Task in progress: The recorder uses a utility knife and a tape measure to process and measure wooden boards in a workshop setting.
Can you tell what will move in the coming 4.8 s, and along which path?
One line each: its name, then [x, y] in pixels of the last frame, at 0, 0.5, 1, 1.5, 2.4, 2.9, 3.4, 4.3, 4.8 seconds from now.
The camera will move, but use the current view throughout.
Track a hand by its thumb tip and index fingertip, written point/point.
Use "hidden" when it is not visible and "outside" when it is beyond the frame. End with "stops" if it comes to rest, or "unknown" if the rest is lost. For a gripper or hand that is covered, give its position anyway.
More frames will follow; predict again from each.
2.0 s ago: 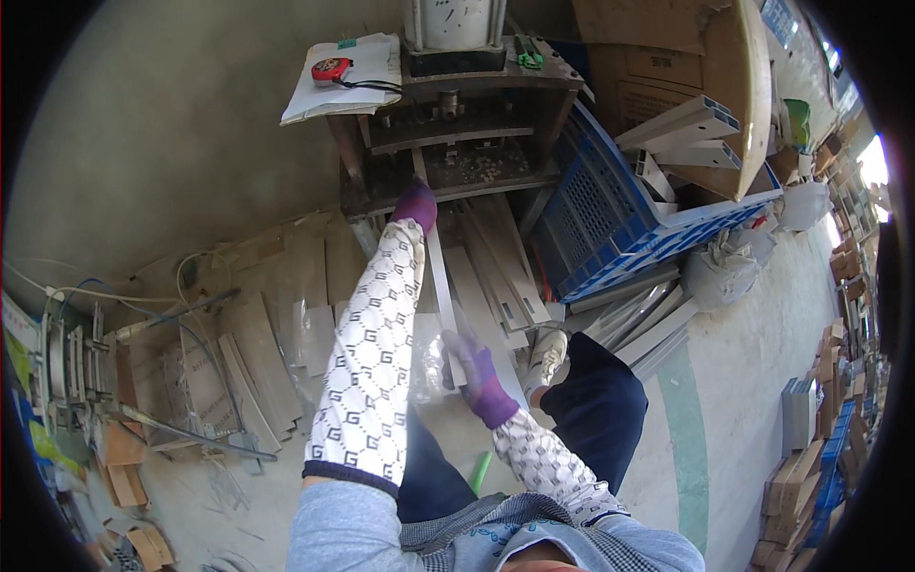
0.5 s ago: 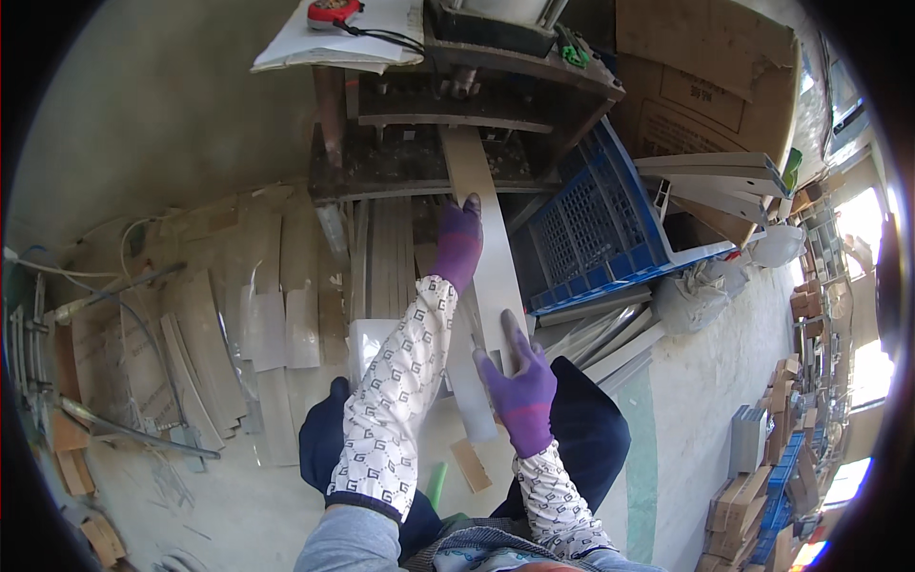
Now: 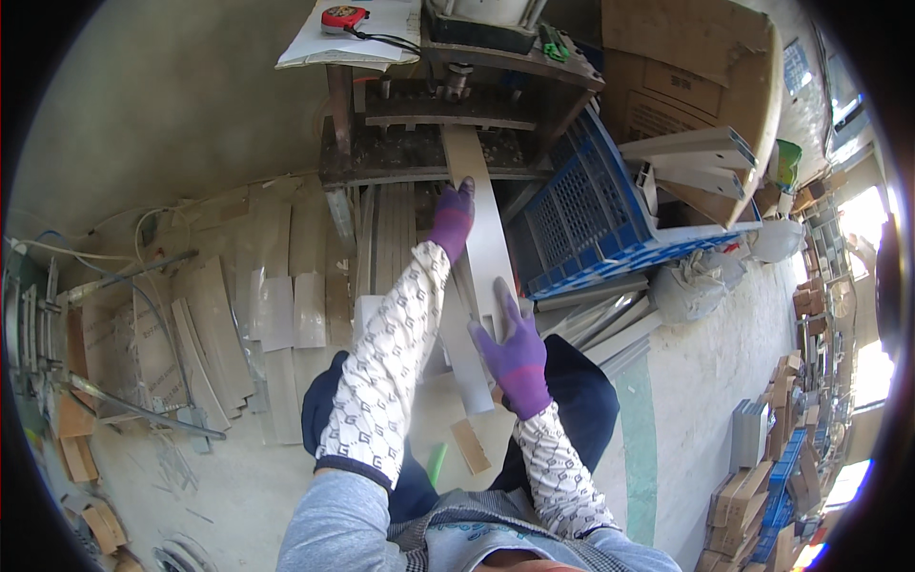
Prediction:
flat silver aluminium profile: [483, 232] [491, 235] [484, 254] [493, 257] stops
flat silver aluminium profile: hidden hidden hidden [465, 332] [440, 266] [429, 248] [426, 242] [424, 254] [458, 265]
left hand: [476, 175]/[462, 194] [401, 218]/[397, 220] [403, 215]/[400, 212] [455, 273]/[419, 257] [452, 215]/[440, 216] [440, 221]/[440, 234] [427, 208]/[425, 222] [420, 188]/[408, 193] [452, 210]/[448, 209]
right hand: [480, 330]/[513, 284] [485, 345]/[505, 292] [482, 332]/[499, 300] [479, 407]/[499, 394] [467, 363]/[452, 376] [442, 305]/[425, 319] [436, 337]/[437, 312] [429, 392]/[447, 345] [468, 316]/[486, 279]

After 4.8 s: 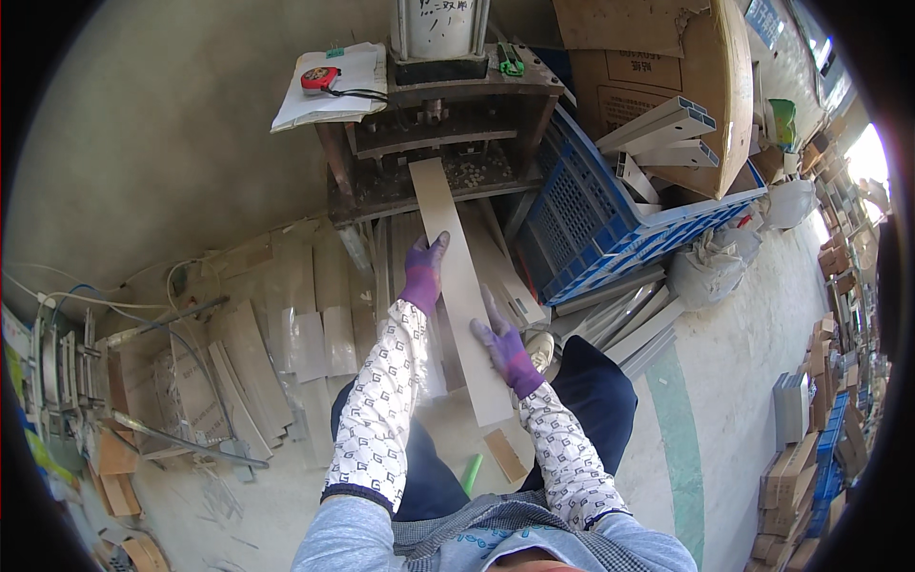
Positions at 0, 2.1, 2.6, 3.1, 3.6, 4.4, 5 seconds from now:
flat silver aluminium profile: [457, 283] [449, 264] [450, 265] [477, 339] [452, 304] [441, 279] [428, 266]
left hand: [445, 234]/[443, 233] [482, 336]/[484, 338] [427, 308]/[424, 308] [471, 320]/[458, 295] [458, 268]/[452, 270] [437, 238]/[436, 241] [420, 241]/[426, 246]
right hand: [471, 328]/[486, 292] [446, 231]/[457, 205] [451, 265]/[470, 233] [529, 419]/[506, 386] [478, 421]/[475, 378] [477, 376]/[466, 378] [442, 331]/[439, 319]

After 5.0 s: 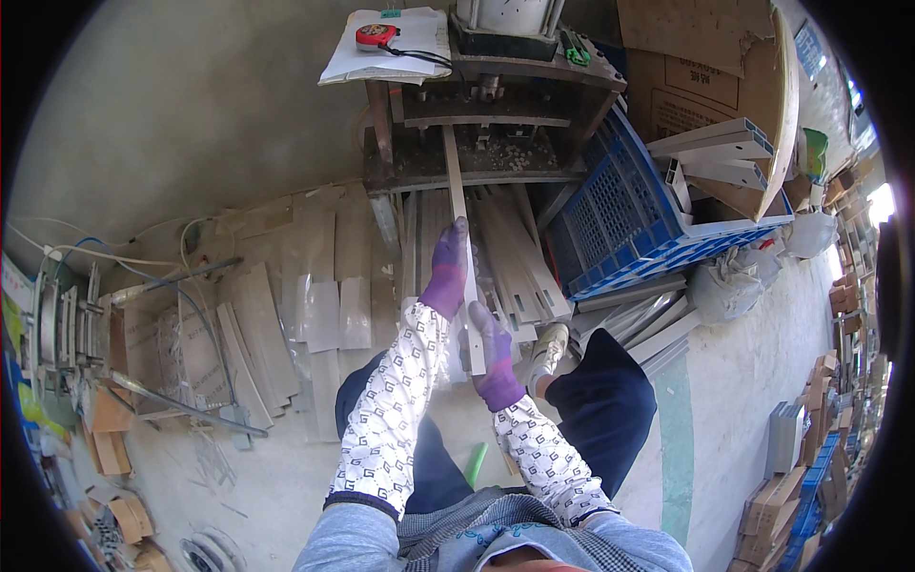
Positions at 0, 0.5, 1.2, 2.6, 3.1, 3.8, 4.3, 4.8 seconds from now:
flat silver aluminium profile: [465, 246] [463, 253] [473, 269] [521, 243] [516, 214] [512, 257] stops
flat silver aluminium profile: hidden hidden hidden hidden hidden [472, 259] [481, 269] [517, 328]
left hand: [461, 219]/[463, 226] [466, 166]/[455, 170] [452, 230]/[454, 245] [507, 180]/[495, 199] [467, 234]/[460, 234] [447, 233]/[433, 225] [453, 233]/[437, 225] [511, 290]/[490, 282]
right hand: [475, 315]/[471, 303] [477, 323]/[482, 296] [487, 398]/[508, 361] [525, 341]/[543, 299] [513, 307]/[537, 259] [475, 320]/[479, 304] [464, 330]/[473, 331] [526, 458]/[543, 411]

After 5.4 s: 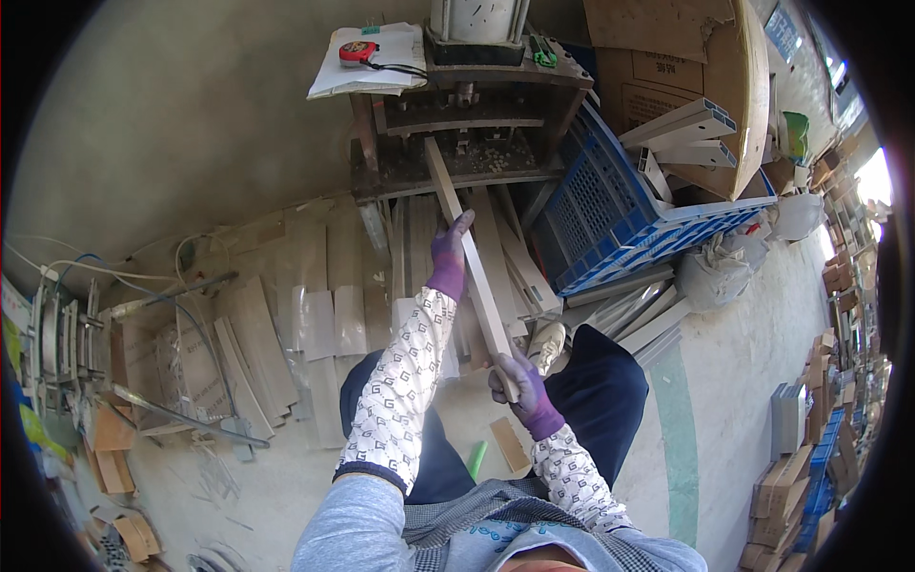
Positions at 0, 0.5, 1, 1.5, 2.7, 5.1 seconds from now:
flat silver aluminium profile: [470, 260] [449, 245] [426, 253] [441, 248] [481, 264] [504, 226]
left hand: [468, 211]/[465, 215] [469, 231]/[462, 244] [448, 217]/[443, 231] [444, 191]/[435, 174] [483, 229]/[473, 224] [505, 309]/[492, 306]
right hand: [504, 360]/[496, 340] [467, 309]/[462, 310] [466, 301]/[450, 316] [457, 319]/[460, 297] [493, 309]/[511, 278] [480, 231]/[492, 205]

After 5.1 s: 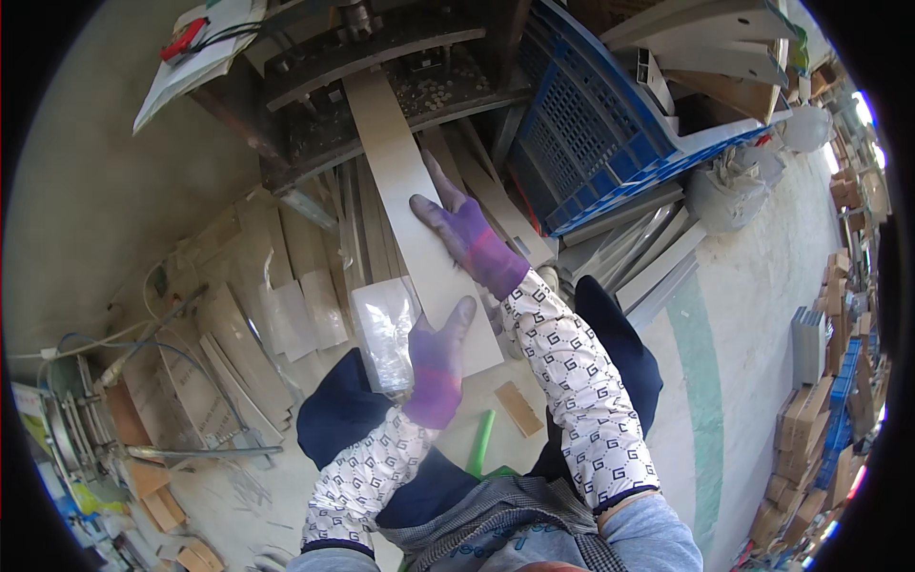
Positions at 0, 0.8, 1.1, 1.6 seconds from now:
flat silver aluminium profile: [415, 222] [423, 219] [422, 235] [485, 370]
left hand: [466, 303]/[453, 291] [406, 269]/[370, 236] [428, 272]/[416, 251] [505, 319]/[457, 293]
right hand: [415, 201]/[431, 157] [455, 300]/[441, 270] [479, 345]/[462, 339] [601, 462]/[537, 396]

